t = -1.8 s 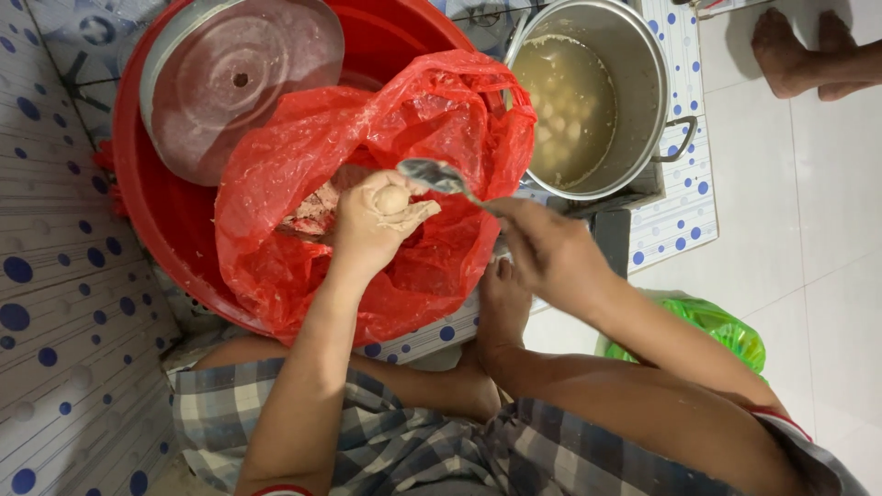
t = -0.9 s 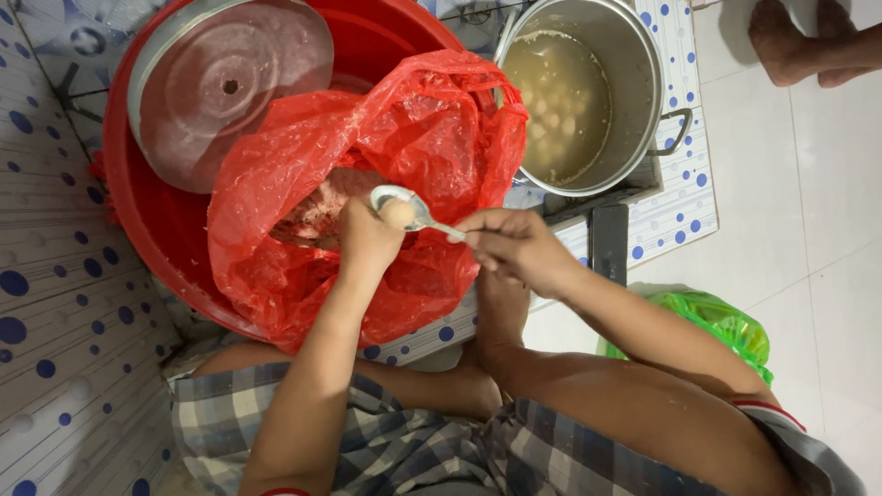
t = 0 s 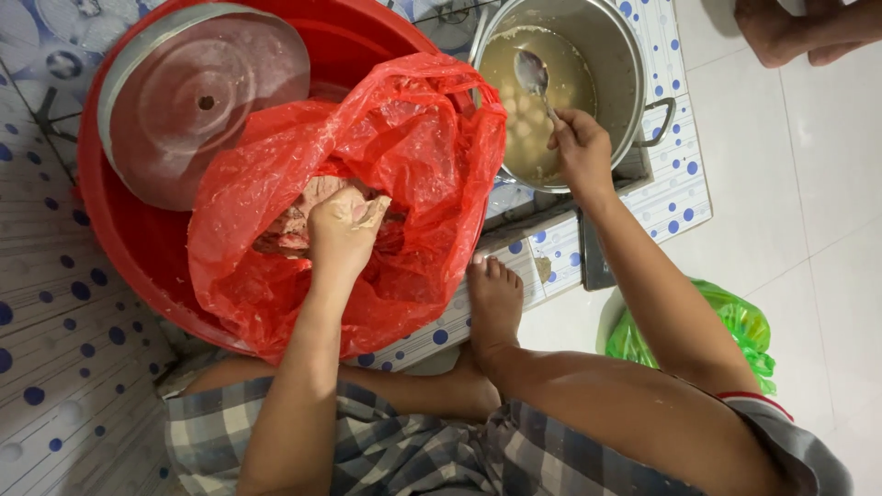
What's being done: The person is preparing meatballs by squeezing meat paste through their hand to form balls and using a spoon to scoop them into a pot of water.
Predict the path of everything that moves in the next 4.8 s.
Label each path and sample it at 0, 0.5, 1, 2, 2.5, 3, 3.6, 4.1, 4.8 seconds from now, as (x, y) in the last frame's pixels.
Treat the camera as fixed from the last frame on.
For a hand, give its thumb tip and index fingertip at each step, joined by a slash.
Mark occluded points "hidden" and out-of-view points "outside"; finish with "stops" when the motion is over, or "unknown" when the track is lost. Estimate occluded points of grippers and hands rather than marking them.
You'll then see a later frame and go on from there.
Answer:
metal spoon: (539, 88) (422, 212) (407, 233) (379, 251) (407, 226) (462, 190) stops
handful of meat paste: (361, 212) (360, 231) (350, 228) (363, 210) (382, 216) (376, 213) (373, 210) (370, 223) (371, 227)
left hand: (383, 202)/(363, 224) (366, 186)/(341, 204) (346, 180)/(337, 191) (321, 177)/(351, 184) (352, 181)/(374, 199) (409, 210)/(396, 209) (409, 204)/(398, 193) (429, 212)/(394, 211) (405, 209)/(384, 227)
right hand: (561, 121)/(552, 115) (465, 240)/(449, 231) (449, 260)/(435, 248) (458, 272)/(425, 254) (468, 254)/(441, 231) (508, 219)/(491, 207) stops

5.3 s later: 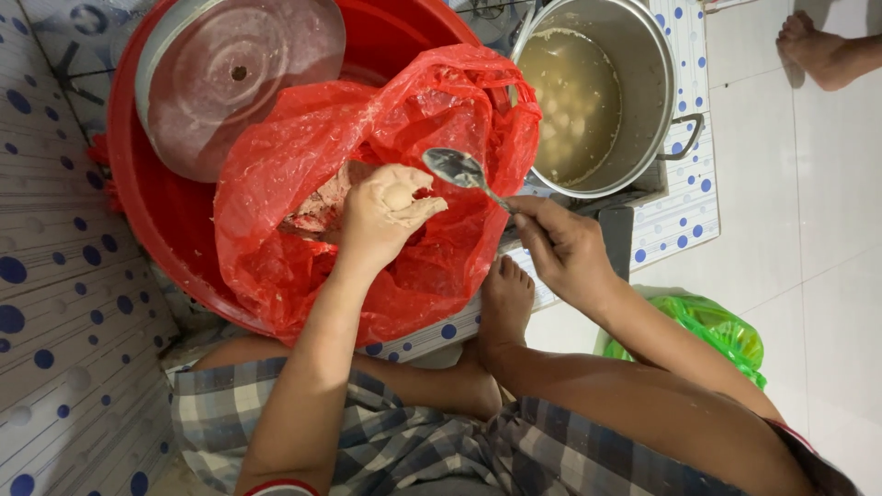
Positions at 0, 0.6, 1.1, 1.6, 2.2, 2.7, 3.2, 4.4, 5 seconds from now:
metal spoon: (477, 182) (427, 202) (487, 169) (595, 105) (584, 109) (603, 112) (663, 113) (677, 134) (664, 122)
pale round meatball: (397, 197) (393, 202) (468, 154) hidden hidden hidden hidden hidden hidden
handful of meat paste: (398, 214) (390, 204) (385, 198) (380, 201) hidden hidden hidden (355, 196) (361, 209)
left hand: (440, 206)/(421, 180) (424, 202)/(417, 203) (402, 199)/(397, 206) (396, 200)/(388, 210) (373, 229)/(358, 210) (356, 180)/(351, 178) (329, 185)/(329, 153) (382, 211)/(374, 191) (369, 208)/(358, 220)
right hand: (523, 215)/(507, 201) (477, 237)/(459, 224) (536, 203)/(523, 193) (606, 133)/(604, 122) (606, 140)/(597, 131) (621, 147)/(609, 137) (675, 152)/(668, 138) (688, 170)/(680, 157) (678, 161)/(668, 148)

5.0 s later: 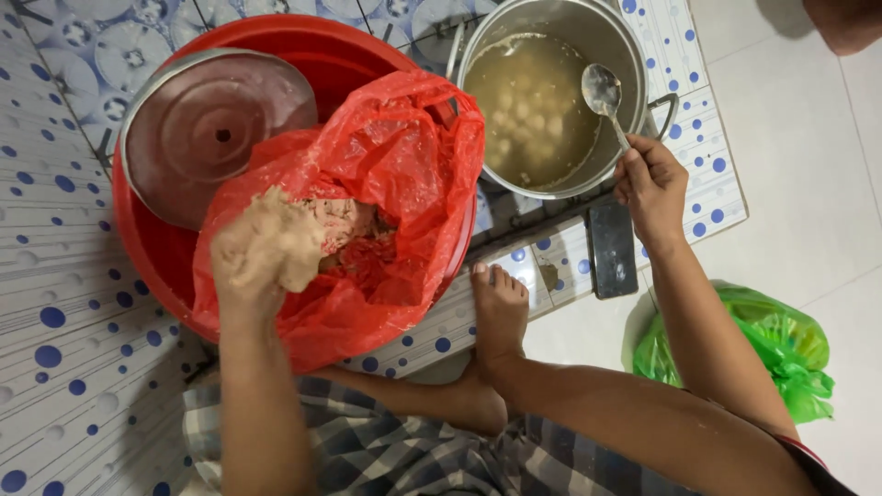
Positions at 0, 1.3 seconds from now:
metal spoon: (611, 113) (572, 123)
handful of meat paste: (280, 241) (344, 226)
left hand: (287, 240)/(278, 251) (369, 200)/(364, 205)
right hand: (632, 150)/(621, 137) (602, 162)/(591, 147)

